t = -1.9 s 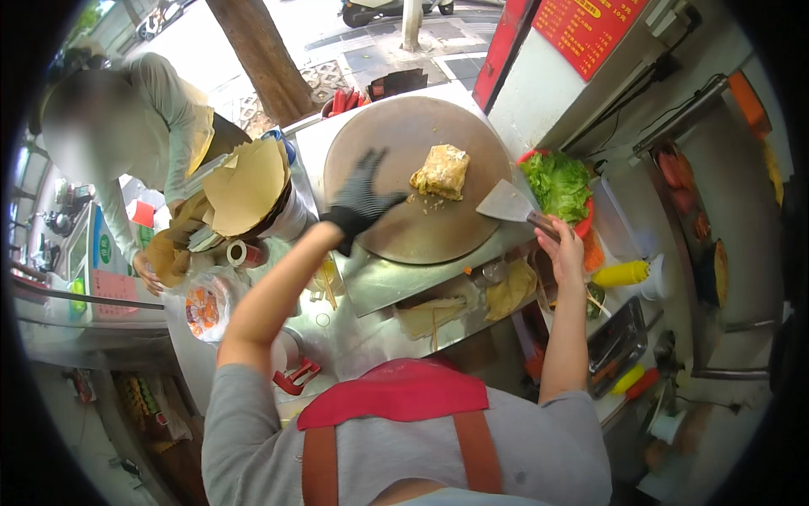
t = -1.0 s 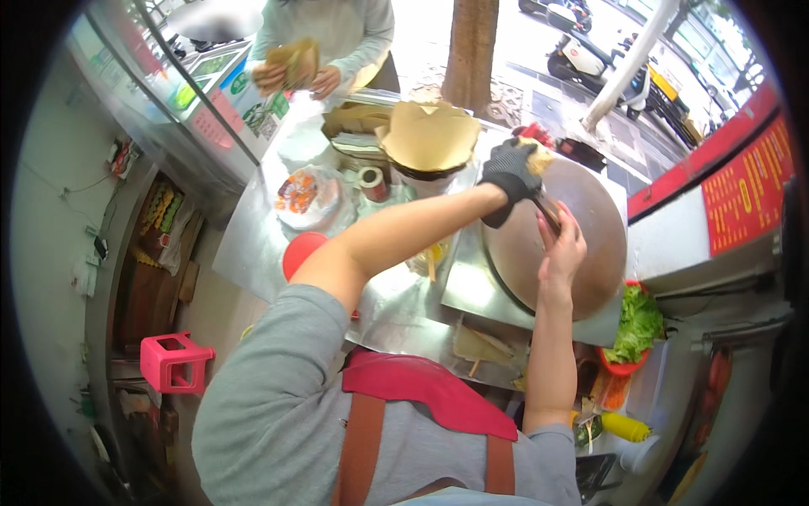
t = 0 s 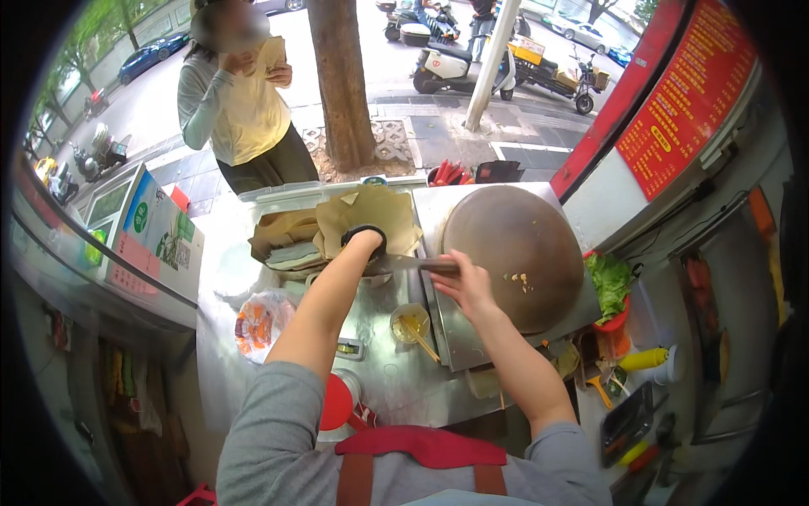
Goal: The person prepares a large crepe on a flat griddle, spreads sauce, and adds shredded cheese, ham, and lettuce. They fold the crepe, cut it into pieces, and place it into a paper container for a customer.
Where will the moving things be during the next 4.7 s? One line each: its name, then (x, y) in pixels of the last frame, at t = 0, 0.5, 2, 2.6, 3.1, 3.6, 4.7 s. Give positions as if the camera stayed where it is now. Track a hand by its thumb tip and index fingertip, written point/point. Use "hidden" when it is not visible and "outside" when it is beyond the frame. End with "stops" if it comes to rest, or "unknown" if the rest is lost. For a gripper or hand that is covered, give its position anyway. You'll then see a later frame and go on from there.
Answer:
metal spatula with wooden handle: (415, 263) (550, 312) (554, 328) (579, 309) (544, 256) (520, 220) (559, 262)
left hand: (394, 236)/(387, 229) (388, 238)/(381, 227) (440, 342)/(444, 335) (442, 344)/(441, 342) (454, 338)/(450, 336) (437, 354)/(432, 351) (474, 317)/(465, 298)
right hand: (453, 249)/(442, 257) (589, 314)/(577, 318) (582, 333)/(578, 332) (602, 305)/(597, 309) (565, 244)/(564, 245) (531, 205)/(531, 200) (578, 246)/(577, 243)

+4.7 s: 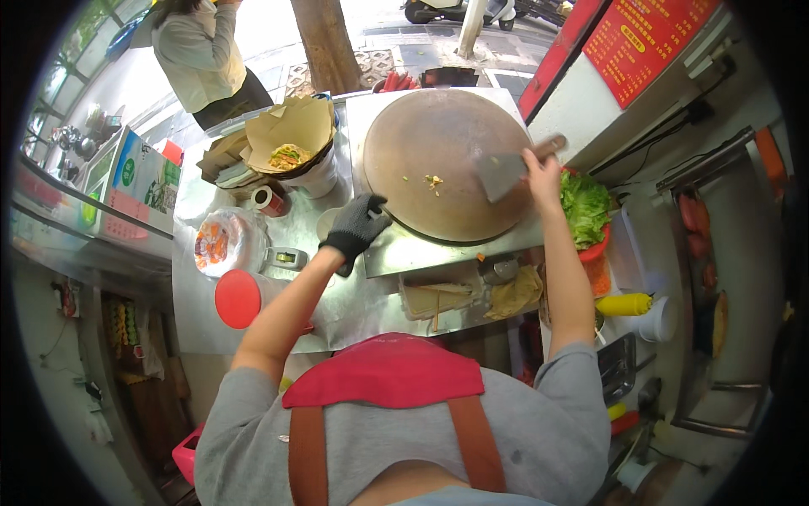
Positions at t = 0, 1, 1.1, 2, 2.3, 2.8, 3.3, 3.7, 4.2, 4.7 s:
metal spatula with wooden handle: (509, 171) (324, 119) (296, 127) (561, 293) (579, 371) (596, 379) stops
left hand: (390, 220)/(383, 200) (306, 140)/(303, 135) (293, 155)/(293, 146) (318, 200)/(317, 192) (355, 267)/(362, 257) (457, 337)/(457, 331) (394, 347)/(393, 350) (366, 347)/(374, 351) (324, 367)/(337, 358) (231, 369)/(259, 363)
right hand: (525, 150)/(528, 150) (316, 114)/(330, 107) (288, 127)/(300, 111) (577, 313)/(566, 304) (581, 386)/(577, 386) (582, 335)/(587, 328) (400, 354)/(397, 346) (368, 347)/(371, 345) (338, 308)/(342, 328) (371, 287)/(375, 301)

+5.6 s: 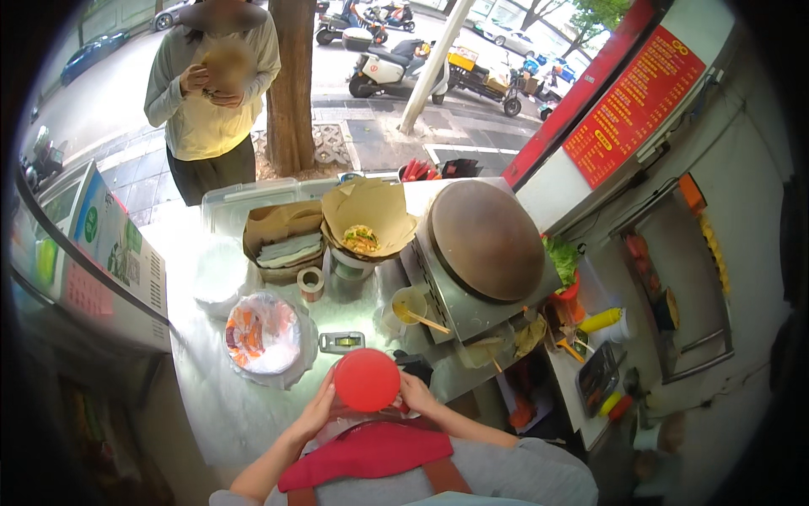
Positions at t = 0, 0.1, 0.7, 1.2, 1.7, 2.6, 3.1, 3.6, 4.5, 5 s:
brown paper bag: (369, 218) (369, 218) (366, 217) (360, 217) (366, 216) (370, 217) (373, 215) (368, 204) (140, 269) (215, 226)
left hand: (334, 383)/(333, 366) (341, 377)/(340, 358) (335, 254)/(336, 237) (341, 243)/(344, 238) (353, 214)/(353, 212) (352, 239)/(351, 237) (363, 223)/(363, 222) (367, 213)/(367, 186) (128, 265)/(137, 270) (201, 230)/(210, 223)
right hand: (391, 374)/(384, 369) (396, 368)/(391, 365) (404, 193)/(407, 186) (376, 207)/(375, 207) (375, 223)/(371, 223) (388, 222)/(387, 224) (376, 233)/(372, 224) (389, 193)/(385, 187) (250, 211)/(244, 213) (253, 278)/(258, 273)

